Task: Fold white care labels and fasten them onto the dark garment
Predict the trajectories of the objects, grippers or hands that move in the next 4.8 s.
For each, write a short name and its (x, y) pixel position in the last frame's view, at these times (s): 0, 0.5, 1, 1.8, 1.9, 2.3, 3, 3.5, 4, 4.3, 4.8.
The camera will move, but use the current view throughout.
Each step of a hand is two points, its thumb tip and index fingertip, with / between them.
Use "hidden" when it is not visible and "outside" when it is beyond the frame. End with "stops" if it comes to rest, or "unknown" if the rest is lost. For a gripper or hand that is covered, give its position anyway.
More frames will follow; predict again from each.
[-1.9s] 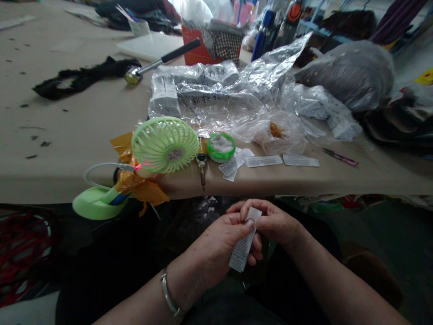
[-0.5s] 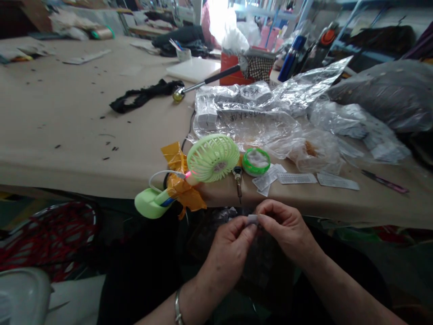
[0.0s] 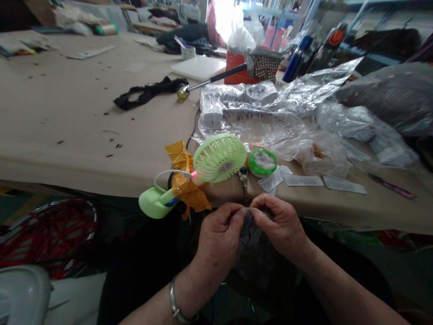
stack of white care labels: (248, 212) (247, 212) (247, 212) (276, 176) stops
white care label: hidden hidden hidden (282, 201) (281, 216) (278, 230) (289, 235) (288, 234) (288, 235) (291, 235) (284, 235)
white care label: (303, 181) (303, 181) (303, 181) (303, 181) (303, 181) (302, 181) (293, 221) hidden hidden hidden hidden
white care label: (344, 184) (344, 184) (344, 184) (344, 184) (344, 184) (344, 184) (344, 184) (344, 184) (346, 193) (321, 214) (286, 231)
left hand: (244, 213)/(249, 216) (243, 210)/(248, 213) (244, 213)/(249, 218) (273, 215)/(280, 224) (279, 207)/(288, 216) (285, 212)/(288, 217) (299, 215)/(302, 216) (299, 216)/(299, 218) (296, 218)/(296, 221) (299, 219)/(301, 223) (297, 216)/(295, 224)
right hand: (253, 210)/(253, 215) (253, 208)/(252, 213) (253, 213)/(252, 215) (287, 217)/(280, 214) (289, 233)/(281, 230) (296, 203)/(298, 185) (301, 245)/(293, 245) (318, 228)/(318, 210) (343, 210)/(337, 200) (331, 231)/(327, 229) (291, 253)/(283, 254)

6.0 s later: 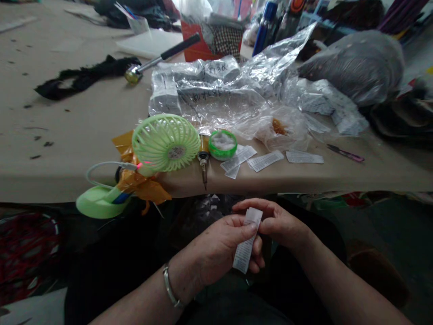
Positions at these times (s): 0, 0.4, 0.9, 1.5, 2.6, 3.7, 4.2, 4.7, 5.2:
white care label: (248, 240) (250, 247) (241, 238) (238, 238) (207, 201) (206, 192) (226, 171) (234, 160) (236, 165)
left hand: (260, 224)/(263, 238) (265, 232)/(269, 239) (257, 225)/(256, 237) (255, 223)/(253, 234) (205, 204)/(211, 203) (201, 193)/(208, 195) (204, 210)/(210, 202) (209, 219)/(214, 216) (224, 219)/(230, 222)
right hand: (257, 229)/(242, 208) (262, 232)/(247, 227) (251, 219)/(242, 205) (247, 218)/(241, 203) (212, 199)/(212, 205) (209, 190)/(209, 196) (227, 179)/(221, 174) (237, 163)/(235, 161) (240, 182)/(236, 183)

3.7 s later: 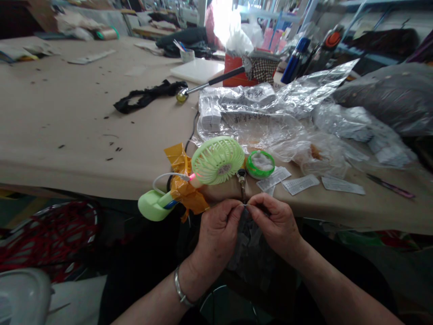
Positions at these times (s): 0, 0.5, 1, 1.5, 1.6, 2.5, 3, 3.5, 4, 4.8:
white care label: (245, 209) (271, 191) (274, 180) (274, 186) (274, 186) (278, 186) stops
white care label: hidden hidden hidden hidden hidden (288, 226) (283, 239) (293, 248) (293, 243) (291, 246)
white care label: hidden hidden hidden (312, 180) (312, 180) (312, 180) (309, 182) (307, 226) (304, 238) hidden
white care label: hidden hidden hidden (347, 184) (347, 184) (347, 184) (347, 184) (347, 184) (347, 184) (343, 195)
left hand: (241, 208)/(246, 212) (240, 226)/(244, 218) (242, 235)/(245, 233) (257, 238)/(263, 242) (266, 233)/(270, 239) (280, 208)/(291, 213) (292, 223)/(290, 225) (300, 226)/(303, 226) (305, 228)/(305, 233) (295, 228)/(297, 235)
right hand: (250, 207)/(249, 212) (273, 200)/(267, 194) (280, 184)/(277, 181) (278, 203)/(273, 203) (279, 204)/(275, 204) (294, 237)/(290, 240) (297, 205)/(296, 188) (309, 243)/(301, 242) (299, 260)/(292, 263) (341, 210)/(335, 201)

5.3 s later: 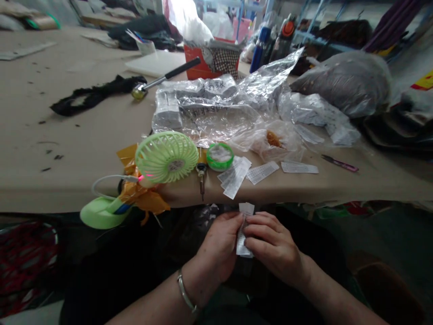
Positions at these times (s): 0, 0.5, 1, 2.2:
white care label: (244, 231) (243, 231) (245, 242) (239, 263)
left hand: (254, 214)/(256, 218) (251, 214)/(253, 221) (258, 229)/(263, 242) (254, 245)/(257, 261)
right hand: (250, 246)/(244, 247) (251, 247)/(243, 247) (250, 220)/(252, 224) (248, 247)/(235, 234)

